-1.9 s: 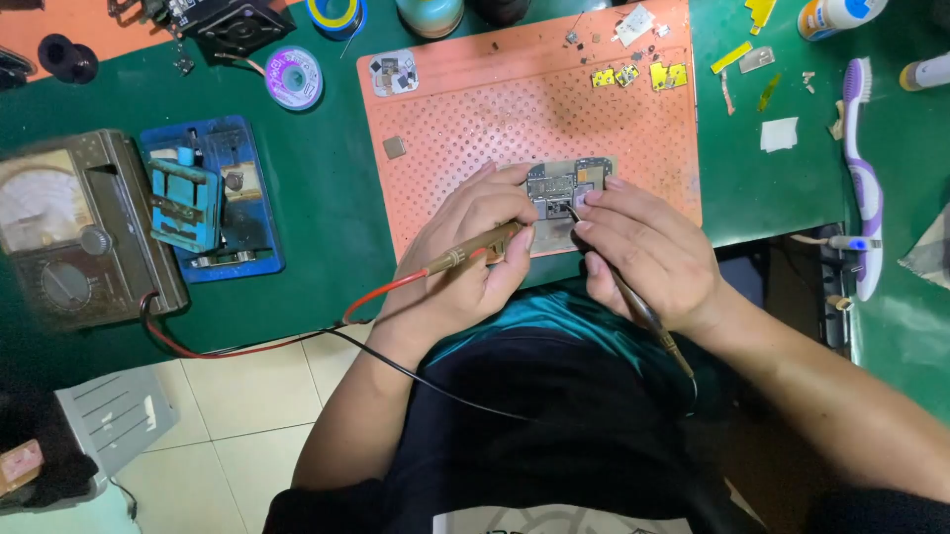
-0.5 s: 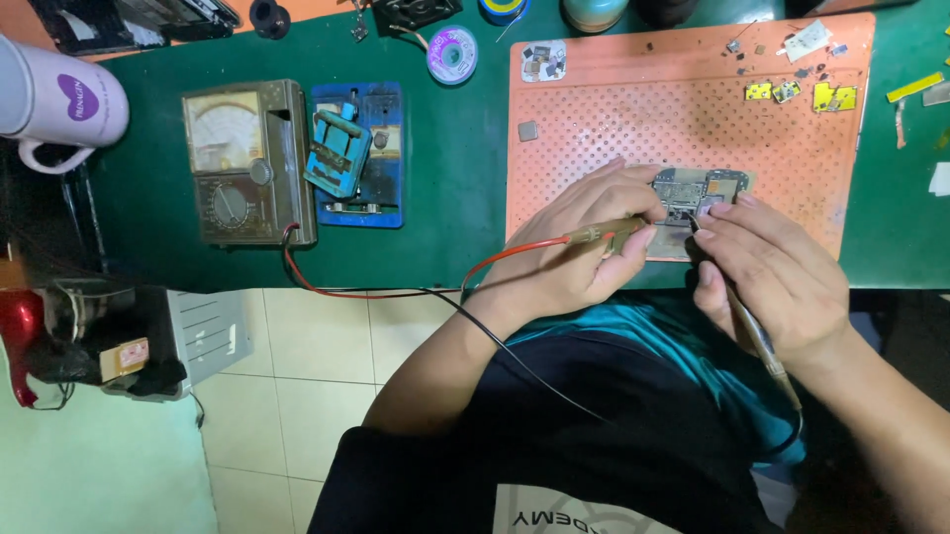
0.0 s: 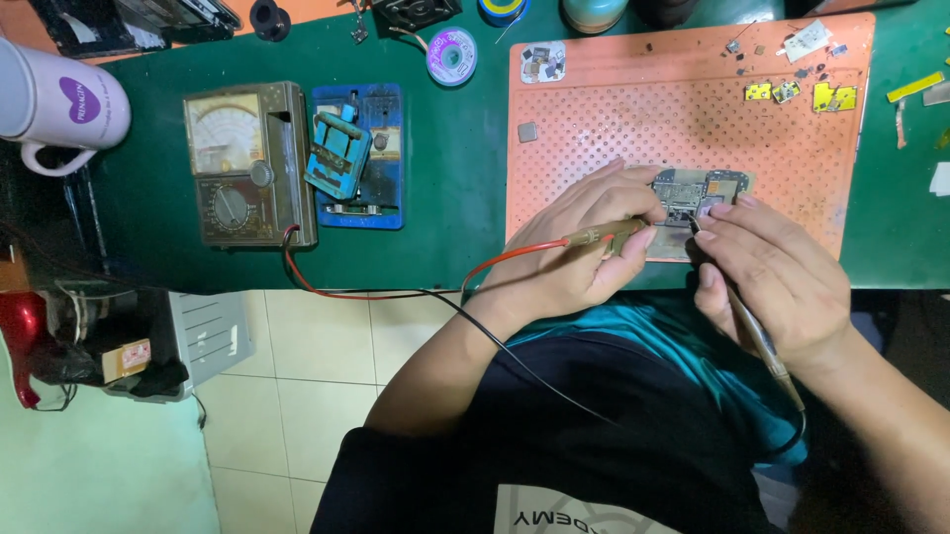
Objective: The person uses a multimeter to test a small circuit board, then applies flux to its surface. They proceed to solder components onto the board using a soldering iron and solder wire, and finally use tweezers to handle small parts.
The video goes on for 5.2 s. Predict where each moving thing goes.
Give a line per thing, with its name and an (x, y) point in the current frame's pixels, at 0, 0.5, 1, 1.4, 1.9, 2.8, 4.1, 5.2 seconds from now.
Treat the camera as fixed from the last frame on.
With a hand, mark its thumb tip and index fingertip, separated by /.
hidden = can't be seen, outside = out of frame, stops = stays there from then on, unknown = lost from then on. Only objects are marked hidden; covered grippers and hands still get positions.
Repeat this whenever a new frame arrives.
small circuit board: (698, 197) (698, 198) (698, 201) (700, 196) (697, 191) (718, 205) (709, 193) (702, 196)
red multimeter probe: (609, 231) (606, 233) (606, 234) (589, 234) (586, 235) (598, 237) stops
black multimeter probe: (748, 319) (748, 319) (751, 321) (797, 258) (764, 245) (774, 262) (757, 311) (761, 320)
left hand: (649, 235)/(659, 214) (646, 237)/(657, 212) (648, 237)/(659, 215) (647, 230)/(661, 208) (652, 224)/(661, 210) (670, 244)/(670, 223) (665, 228)/(669, 211) (664, 232)/(664, 211)
right hand: (699, 271)/(700, 242) (698, 269)/(699, 243) (703, 274)/(702, 243) (733, 231)/(757, 206) (712, 219)/(729, 196) (738, 236)/(741, 203) (702, 272)/(698, 238) (707, 272)/(695, 243)

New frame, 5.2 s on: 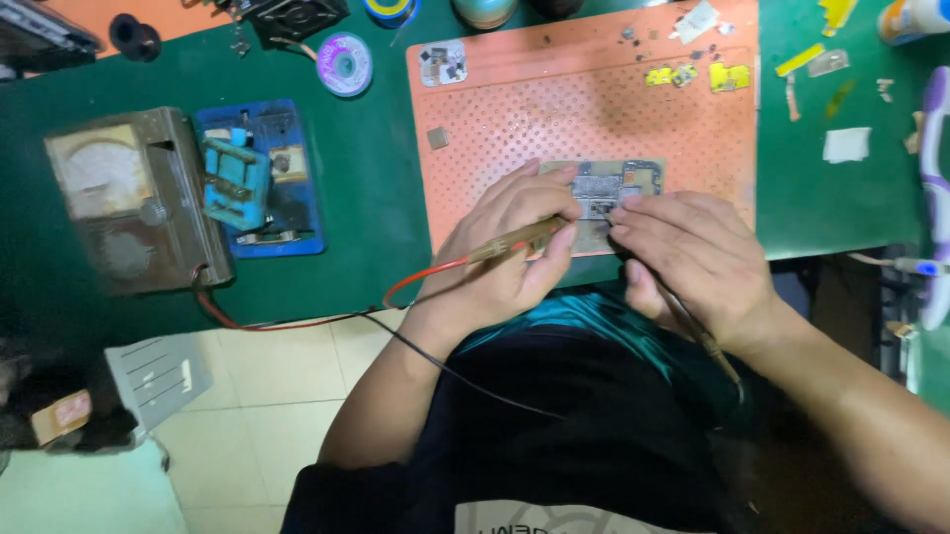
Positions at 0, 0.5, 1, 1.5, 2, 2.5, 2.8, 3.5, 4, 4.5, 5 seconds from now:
red multimeter probe: (517, 239) (525, 239) (522, 239) (495, 248) (488, 250) (493, 250) (494, 250) (496, 248) (495, 249) (558, 452) (352, 355)
black multimeter probe: (680, 309) (673, 308) (742, 276) (689, 236) (692, 232) (691, 234) (687, 235) (688, 233) (700, 233) (583, 439) (361, 366)
left hand: (580, 230)/(577, 210) (568, 236)/(575, 210) (566, 235)/(578, 212) (567, 225)/(572, 209) (567, 229)/(568, 214) (567, 231)/(568, 213) (566, 233)/(567, 215) (566, 233)/(571, 218) (566, 235)/(571, 219) (629, 445)/(638, 404) (375, 365)/(375, 372)
right hand: (625, 267)/(612, 238) (624, 264)/(616, 241) (694, 267)/(675, 207) (633, 218)/(648, 203) (639, 220)/(652, 208) (639, 220)/(651, 208) (635, 220)/(651, 205) (636, 220)/(648, 203) (640, 227)/(658, 185) (618, 364)/(624, 349) (602, 407)/(620, 376)

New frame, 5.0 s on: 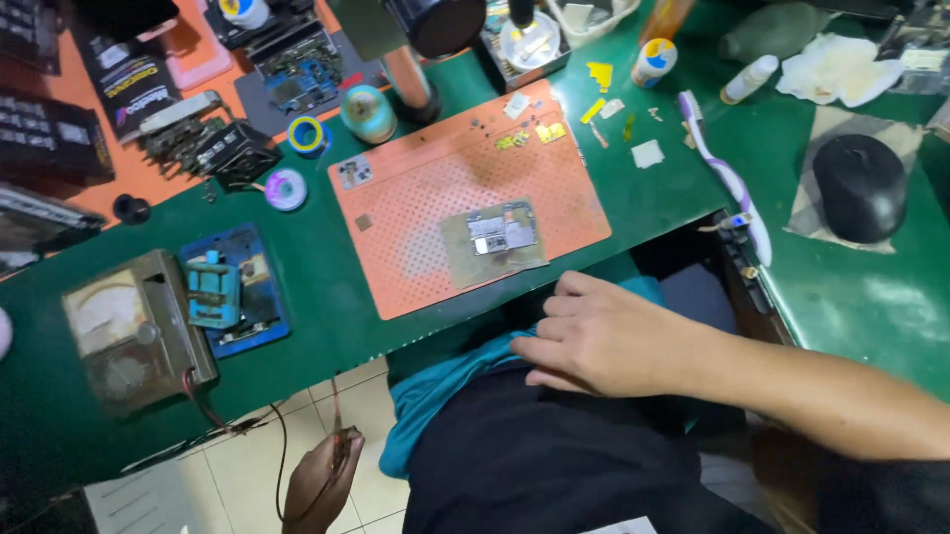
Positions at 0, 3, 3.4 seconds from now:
small circuit board: (500, 230) (502, 221) (542, 68)
left hand: (360, 436)/(364, 447) (479, 240)/(475, 214) (507, 89)/(489, 26)

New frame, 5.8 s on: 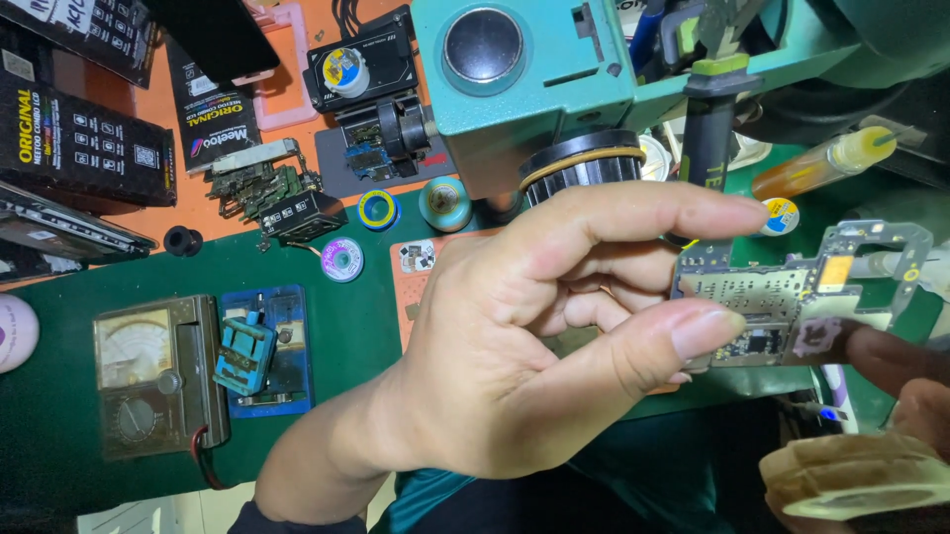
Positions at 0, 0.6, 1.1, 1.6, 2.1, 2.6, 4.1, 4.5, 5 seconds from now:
small circuit board: (787, 301) (766, 258) (711, 247) (720, 264) (699, 280) (740, 305) (758, 359) (775, 369) (764, 367)
cream and black folding magnifier: hidden outside outside outside outside (922, 492) outside stops
left hand: (711, 325)/(737, 212) (708, 345)/(643, 287) (664, 320)/(640, 292) (656, 314)/(601, 259) (710, 360)/(630, 110) (740, 411)/(706, 153) (753, 480)/(691, 195) (751, 473)/(731, 219) (753, 484)/(711, 217)

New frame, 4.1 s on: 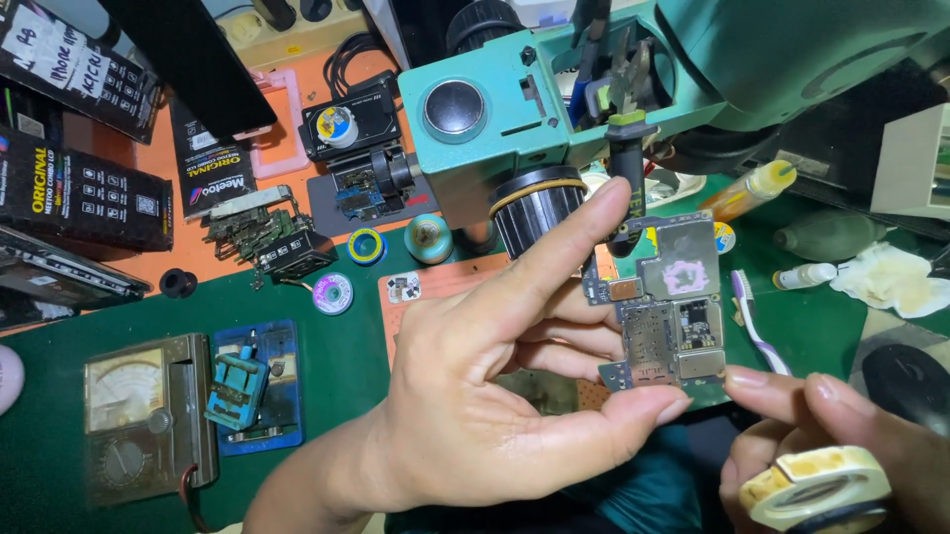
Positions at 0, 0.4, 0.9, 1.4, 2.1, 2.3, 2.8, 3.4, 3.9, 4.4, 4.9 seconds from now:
small circuit board: (665, 307) (674, 310) (669, 312) (671, 311) (680, 312) (682, 313) (675, 312) (687, 312) (690, 314) (677, 308) (669, 315)
left hand: (673, 404)/(607, 191) (670, 396)/(632, 204) (674, 407)/(621, 205) (674, 410)/(620, 199) (680, 400)/(627, 206) (680, 395)/(631, 209) (682, 407)/(616, 195) (675, 385)/(636, 204) (670, 376)/(638, 212) (681, 401)/(624, 203) (694, 439)/(627, 223)
right hand: (829, 396)/(725, 370) (827, 389)/(720, 370) (828, 392)/(724, 369) (835, 391)/(719, 367) (822, 391)/(724, 368) (819, 388)/(719, 367) (801, 343)/(690, 310) (790, 354)/(701, 293) (760, 373)/(696, 282) (717, 412)/(689, 289) (748, 444)/(742, 333)

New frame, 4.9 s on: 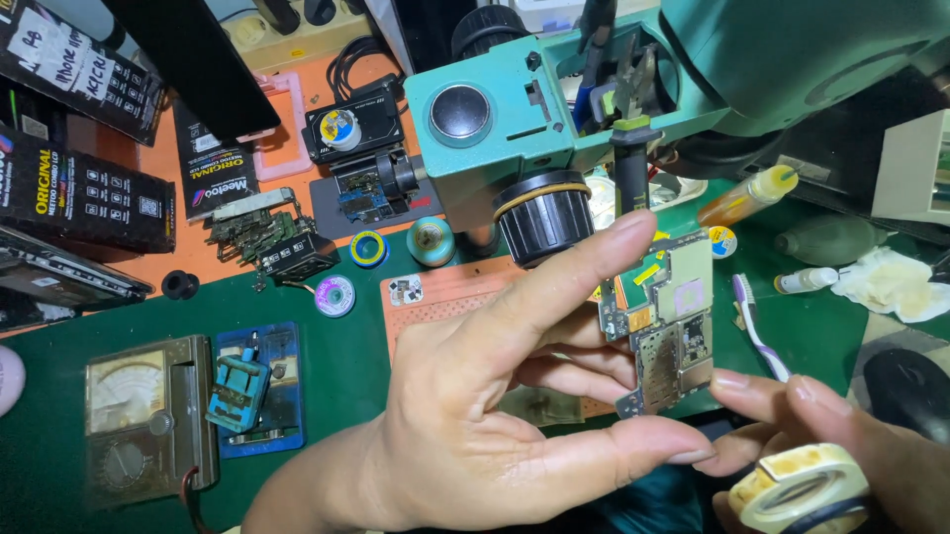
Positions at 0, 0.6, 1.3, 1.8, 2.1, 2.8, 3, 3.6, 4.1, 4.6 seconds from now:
small circuit board: (665, 323) (659, 342) (639, 349) (586, 428) (507, 414) (491, 409) (499, 424) (534, 446) stops
cream and black folding magnifier: (800, 492) (796, 488) (748, 521) outside outside (718, 394) (716, 383) (710, 377) (708, 368) (709, 368)
left hand: (690, 448)/(623, 232) (686, 493)/(628, 253) (664, 450)/(576, 258) (606, 506)/(511, 326) (512, 467)/(472, 353) (503, 447)/(460, 360) (521, 464)/(470, 368) (559, 493)/(499, 398) (557, 502)/(498, 399) (556, 500)/(498, 406)
right hand: (746, 451)/(740, 339) (700, 482)/(719, 350) outside/(757, 408) outside outside/(753, 500) (709, 408)/(735, 374) (704, 402)/(733, 366) (696, 393)/(722, 356) (693, 383)/(718, 350) (694, 384)/(721, 348)

